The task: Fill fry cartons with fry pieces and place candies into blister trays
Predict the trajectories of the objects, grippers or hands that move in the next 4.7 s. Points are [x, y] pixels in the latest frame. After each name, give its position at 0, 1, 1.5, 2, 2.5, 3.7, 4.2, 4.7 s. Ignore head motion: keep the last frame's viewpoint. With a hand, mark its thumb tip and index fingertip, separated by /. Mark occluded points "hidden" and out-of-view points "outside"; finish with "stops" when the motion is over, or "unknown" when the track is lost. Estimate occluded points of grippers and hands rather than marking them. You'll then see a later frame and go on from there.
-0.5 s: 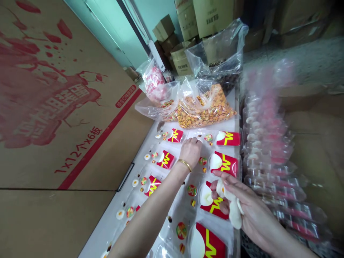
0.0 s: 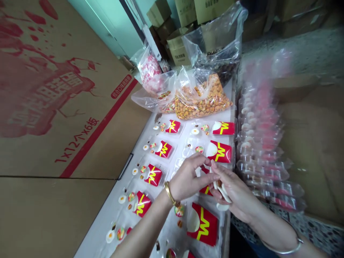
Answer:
handful of fried-egg candies: [222, 193] [216, 189] [215, 185] [212, 195] [202, 214] outside outside outside
fried-egg candy: hidden hidden hidden hidden [203, 203] [167, 219] [170, 218] [170, 218]
left hand: [217, 174]/[214, 168] [187, 168]/[194, 159] [195, 174]/[196, 172] [178, 185]/[176, 185] [173, 188]/[180, 184] [169, 248]/[164, 232] outside outside
right hand: [213, 164]/[211, 176] [212, 169]/[209, 169] [215, 165]/[212, 166] [208, 183]/[209, 172] [197, 206]/[195, 197] outside outside outside

